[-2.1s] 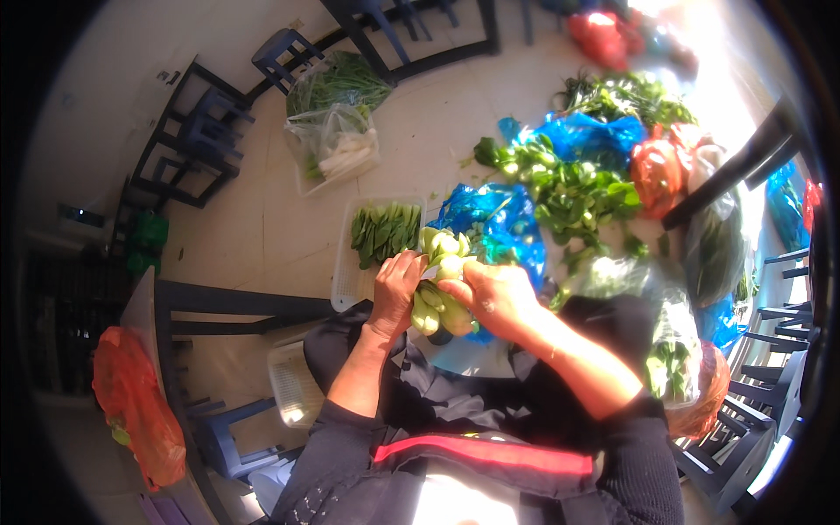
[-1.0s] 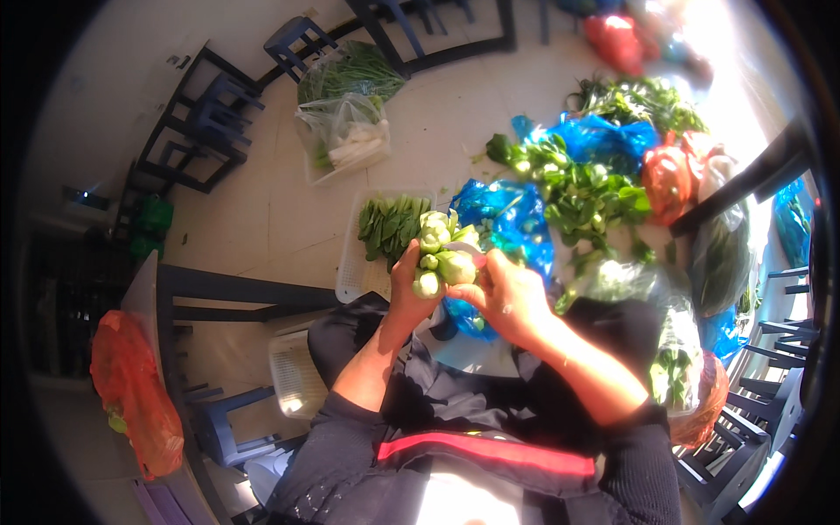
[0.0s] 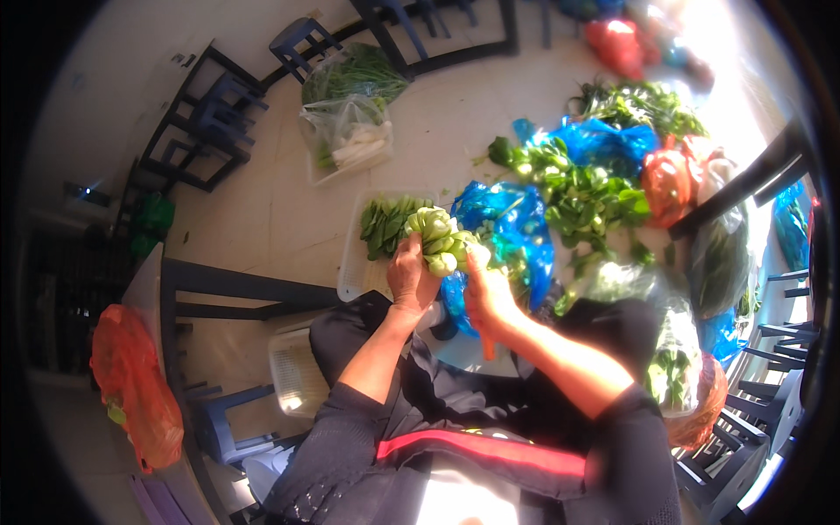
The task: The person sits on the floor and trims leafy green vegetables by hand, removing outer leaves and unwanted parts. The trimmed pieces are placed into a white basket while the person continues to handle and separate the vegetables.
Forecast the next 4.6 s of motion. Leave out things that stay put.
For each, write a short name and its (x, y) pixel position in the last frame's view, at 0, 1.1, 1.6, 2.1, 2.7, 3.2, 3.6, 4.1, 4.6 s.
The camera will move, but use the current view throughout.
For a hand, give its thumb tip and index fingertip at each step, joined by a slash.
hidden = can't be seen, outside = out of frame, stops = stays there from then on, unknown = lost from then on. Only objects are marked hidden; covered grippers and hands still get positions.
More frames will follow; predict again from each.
bunch of bok choy: (440, 240) (444, 238) (443, 242) (455, 275) (457, 278) (451, 264) (437, 242) (451, 252) (447, 239)
small knife with orange handle: (478, 289) (456, 264) (474, 235) (461, 265) (463, 263) (489, 296) (488, 239) (479, 248) (481, 232)
left hand: (444, 251)/(426, 240) (443, 252)/(423, 241) (447, 252)/(429, 236) (453, 285)/(447, 258) (456, 286)/(452, 262) (444, 280)/(435, 254) (449, 275)/(448, 238) (461, 291)/(463, 254) (456, 265)/(446, 235)
right hand: (473, 248)/(474, 298) (462, 264)/(457, 285) (470, 244)/(487, 256) (457, 285)/(477, 274) (457, 285)/(478, 277) (471, 258)/(482, 289) (480, 254)/(488, 260) (460, 268)/(483, 263) (458, 260)/(481, 250)

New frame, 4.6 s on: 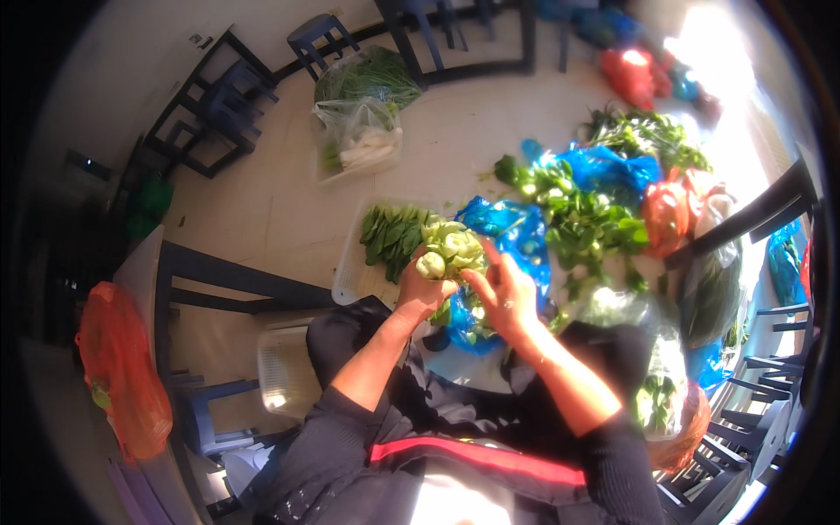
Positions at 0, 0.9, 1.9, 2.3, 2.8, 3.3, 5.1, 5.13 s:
bunch of bok choy: (450, 252) (457, 259) (439, 260) (444, 272) (445, 267) (451, 278) (467, 292) (466, 292)
small knife with orange handle: (487, 249) hidden (489, 271) (485, 277) (490, 289) (490, 272) (496, 260) (496, 261)
left hand: (457, 279)/(449, 248) (466, 279)/(444, 264) (464, 305)/(451, 242) (459, 313)/(460, 253) (464, 304)/(465, 255) (431, 268)/(457, 239) (461, 296)/(458, 266) (461, 297)/(458, 266)
right hand: (463, 275)/(485, 266) (451, 291)/(471, 287) (463, 315)/(507, 298) (466, 300)/(495, 285) (461, 310)/(501, 298) (475, 289)/(485, 272) (488, 283)/(512, 283) (487, 284)/(511, 283)

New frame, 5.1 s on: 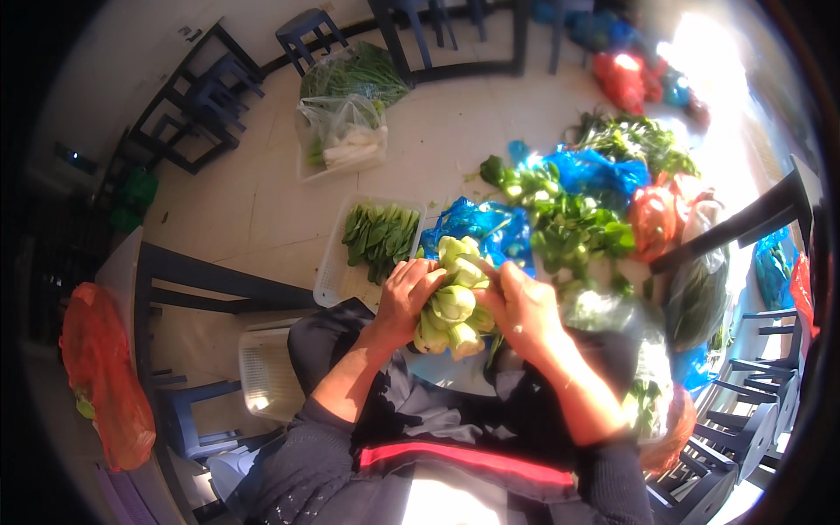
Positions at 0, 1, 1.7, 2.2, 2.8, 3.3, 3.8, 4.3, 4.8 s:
bunch of bok choy: (453, 298) (420, 267) (417, 289) (416, 268) (303, 266) (346, 205) (362, 215) (360, 221) (390, 207)
small knife with orange handle: (484, 266) (493, 262) (477, 284) (518, 251) (518, 255) (575, 241) (593, 238) (580, 311) (577, 297)
left hand: (447, 302)/(445, 271) (426, 308)/(439, 244) (419, 299)/(444, 277) (426, 303)/(442, 266) (314, 266)/(316, 263) (353, 222)/(330, 206) (371, 230)/(340, 200) (369, 213)/(352, 193) (557, 280)/(555, 272)
right hand: (475, 290)/(499, 289) (476, 289)/(503, 289) (456, 311)/(490, 304) (502, 267)/(504, 277) (506, 272)/(509, 265) (564, 249)/(563, 257) (586, 249)/(585, 258) (564, 309)/(567, 312) (556, 291)/(559, 296)

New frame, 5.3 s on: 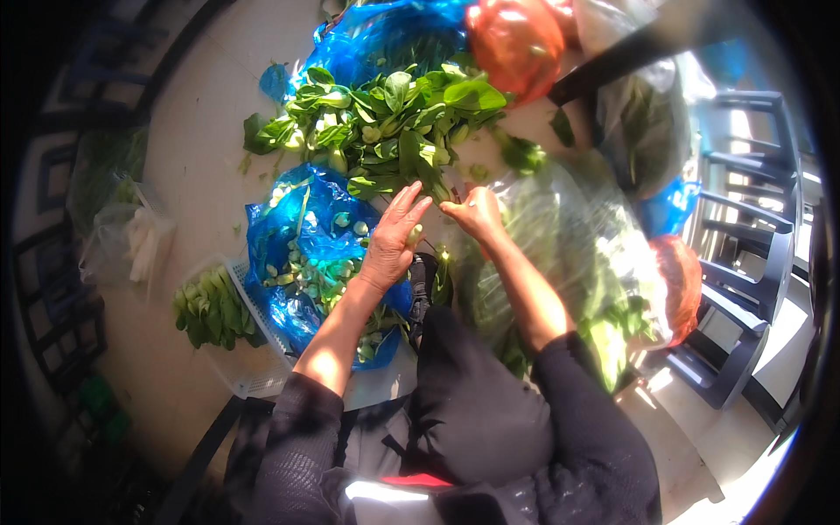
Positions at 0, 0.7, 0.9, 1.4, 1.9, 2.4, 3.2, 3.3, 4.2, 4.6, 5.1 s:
small knife with orange handle: (459, 197) (409, 235) (447, 187) (438, 164) (414, 188) (459, 179) (449, 207) (445, 205) (419, 224) (370, 248) (257, 511)
bunch of bok choy: (412, 238) (384, 267) (364, 245) (371, 235) (390, 249) (364, 251) (363, 253) (370, 260) (355, 248) (312, 264) (155, 456)
left hand: (426, 234)/(431, 204) (370, 252)/(370, 231) (358, 236)/(353, 210) (386, 244)/(372, 214) (385, 277)/(393, 223) (343, 279)/(353, 227) (330, 278)/(349, 242) (339, 286)/(356, 247) (340, 276)/(350, 228) (286, 289)/(302, 243) (135, 424)/(139, 391)
right hand: (448, 207)/(457, 204) (411, 238)/(413, 234) (450, 143)/(449, 160) (422, 174)/(429, 168) (393, 200)/(393, 200) (452, 179)/(461, 164) (463, 156)/(454, 174) (451, 158)/(448, 177) (417, 244)/(407, 215) (340, 279)/(334, 210) outside/(160, 448)

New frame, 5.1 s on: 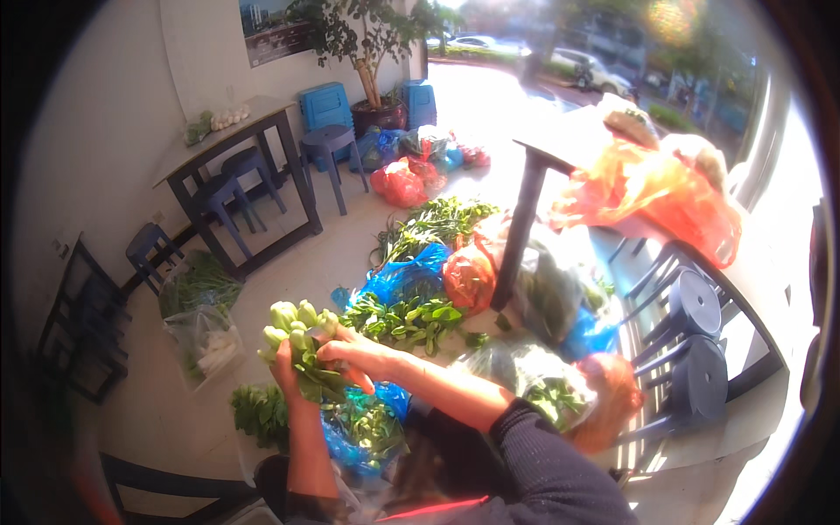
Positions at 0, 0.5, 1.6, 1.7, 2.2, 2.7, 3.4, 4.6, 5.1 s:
small knife with orange handle: (344, 365) (327, 364) (312, 365) (317, 374) (311, 374) (320, 391) (315, 386) (325, 398) (325, 393)
bunch of bok choy: (302, 341) (309, 365) (262, 383) (264, 382) (272, 385) (275, 386) (281, 392) (273, 397) (288, 401)
left hand: (289, 338)/(306, 329) (311, 382)/(318, 367) (273, 390)/(277, 365) (281, 395)/(284, 370) (292, 398)/(287, 374) (291, 398)/(293, 377) (293, 407)/(303, 395) (301, 408)/(280, 386) (312, 425)/(295, 395)
right hand: (324, 353)/(317, 334) (306, 389)/(308, 364) (291, 367)/(291, 359) (290, 378)/(293, 372) (289, 373)/(297, 363) (294, 393)/(310, 385) (307, 400)/(329, 393) (313, 401)/(332, 415) (312, 398)/(316, 409)

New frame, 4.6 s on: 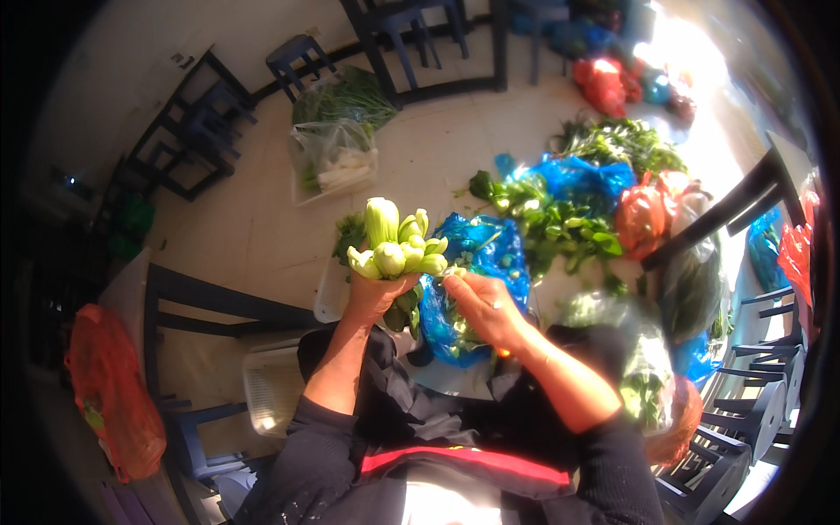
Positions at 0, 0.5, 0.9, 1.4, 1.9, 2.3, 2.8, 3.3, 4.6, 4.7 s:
small knife with orange handle: (462, 277) (466, 271) (469, 249) (466, 274) (452, 275) (463, 281) (451, 293) (473, 266) (476, 333) (478, 334)
bunch of bok choy: (395, 249) (411, 259) (406, 268) (416, 280) (418, 275) (424, 269) (422, 268) (430, 289) stops
left hand: (423, 274)/(409, 239) (426, 298)/(421, 255) (414, 316)/(415, 258) (423, 317)/(426, 257) (425, 314)/(427, 255) (447, 295)/(429, 248) (438, 286)/(421, 251) (432, 294)/(433, 273) (424, 290)/(433, 274) (425, 291)/(434, 276)
right hand: (448, 277)/(459, 299) (449, 273)/(443, 285) (454, 269)/(478, 279) (446, 282)/(450, 292) (437, 302)/(471, 296) (439, 295)/(472, 291) (444, 282)/(456, 303) (444, 302)/(482, 292) (455, 285)/(453, 318) (467, 280)/(465, 319)

